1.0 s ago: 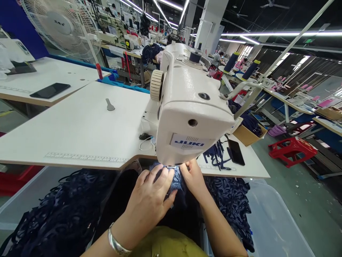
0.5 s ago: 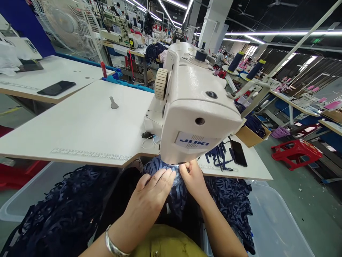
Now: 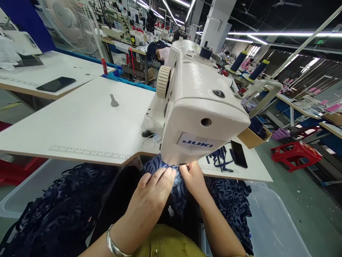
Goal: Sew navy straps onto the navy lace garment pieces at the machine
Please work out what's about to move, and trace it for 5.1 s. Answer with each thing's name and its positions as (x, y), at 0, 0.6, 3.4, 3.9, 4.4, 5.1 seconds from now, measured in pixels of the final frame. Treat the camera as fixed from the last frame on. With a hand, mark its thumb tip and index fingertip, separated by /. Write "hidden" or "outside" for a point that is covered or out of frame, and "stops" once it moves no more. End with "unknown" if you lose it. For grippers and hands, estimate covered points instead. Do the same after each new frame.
navy lace garment piece: (178, 189) (175, 185) hidden hidden (156, 174) (170, 173)

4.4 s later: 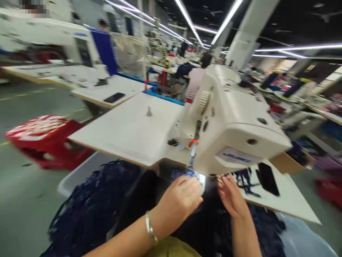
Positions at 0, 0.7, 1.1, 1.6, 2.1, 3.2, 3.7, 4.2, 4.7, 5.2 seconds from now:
navy lace garment piece: (187, 178) (199, 180) (199, 186) (198, 187) (199, 186) (199, 186) (204, 199) (206, 198) (205, 198) (204, 201)
navy strap: hidden (224, 178) (223, 181) (216, 176) (216, 176) (216, 175) hidden hidden hidden hidden
left hand: (202, 198)/(206, 189) (204, 197)/(212, 188) (196, 194)/(205, 184) (197, 194)/(206, 187) (197, 194)/(207, 188) (200, 192)/(209, 188) (204, 193)/(209, 183) (206, 190)/(208, 179) (205, 189)/(206, 178) (204, 192)/(206, 181)
right hand: (220, 177)/(220, 176) (224, 180)/(221, 177) (217, 180)/(213, 173) (206, 177)/(207, 169) (206, 178)/(208, 171) (205, 177)/(206, 171) (206, 166)/(203, 162) (203, 163)/(201, 162) (203, 164)/(199, 161) (203, 163)/(200, 153)

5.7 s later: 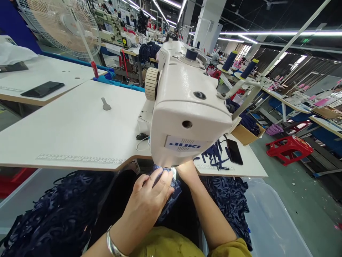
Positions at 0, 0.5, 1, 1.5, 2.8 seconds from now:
right hand: (172, 158)/(168, 157) (172, 158)/(166, 155) (171, 158)/(168, 148) (182, 165)/(178, 170) (178, 167)/(178, 167)

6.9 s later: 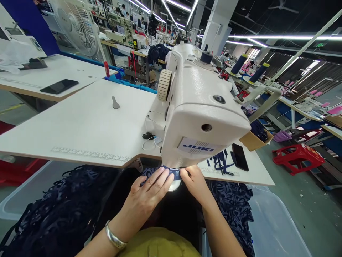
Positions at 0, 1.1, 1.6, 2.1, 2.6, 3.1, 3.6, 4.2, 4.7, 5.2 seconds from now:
navy lace garment piece: (163, 176) (165, 173) (178, 227) (211, 202) (201, 195) (167, 212) (167, 213) (173, 211) (164, 212) (162, 214)
navy strap: hidden hidden hidden (135, 198) (111, 174) (168, 191) (168, 193) (178, 193) (169, 197) (171, 199)
left hand: (161, 190)/(174, 179) (161, 188)/(175, 177) outside/(177, 239) (104, 198)/(94, 203) (59, 156)/(58, 165) (166, 194)/(167, 196) (160, 202)/(168, 193) (168, 206)/(171, 197) (162, 197)/(166, 190) (171, 210)/(169, 214)
right hand: (182, 168)/(181, 178) (185, 168)/(182, 165) outside (262, 179)/(259, 183) (235, 178)/(234, 176) (173, 195)/(168, 190) (176, 199)/(166, 187) (184, 192)/(179, 182) (177, 199)/(176, 205) (178, 203)/(168, 207)

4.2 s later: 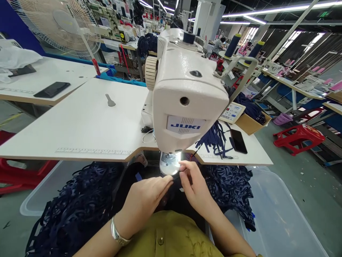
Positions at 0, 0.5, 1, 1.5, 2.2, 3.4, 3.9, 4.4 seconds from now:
navy lace garment piece: (174, 191) (167, 192) (165, 193) (162, 190) (161, 186) (164, 160) (165, 159) (162, 157)
navy strap: (177, 176) (170, 181) (172, 182) (185, 175) (192, 183) (182, 156) hidden hidden
left hand: (169, 188)/(172, 180) (163, 181)/(167, 176) (173, 191)/(171, 195) (172, 191)/(174, 191) (173, 195)/(175, 186) (165, 179)/(178, 172) (174, 172)/(178, 160) (175, 171)/(178, 160)
right hand: (182, 174)/(177, 166) (178, 182)/(177, 187) (178, 184)/(170, 189) (176, 184)/(175, 184) (179, 189)/(177, 195) (179, 156)/(179, 157) unknown

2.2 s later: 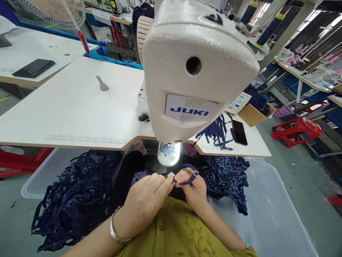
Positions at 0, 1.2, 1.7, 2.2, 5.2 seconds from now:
navy lace garment piece: (158, 180) (163, 156) (169, 154) (165, 152) (124, 168)
navy strap: (191, 175) (181, 146) hidden hidden hidden
left hand: (170, 187)/(173, 177) (163, 170)/(177, 163) (173, 163)/(177, 151) (173, 162)/(176, 151) (166, 180)/(169, 175)
right hand: (177, 180)/(175, 186) (178, 147)/(178, 148) unknown

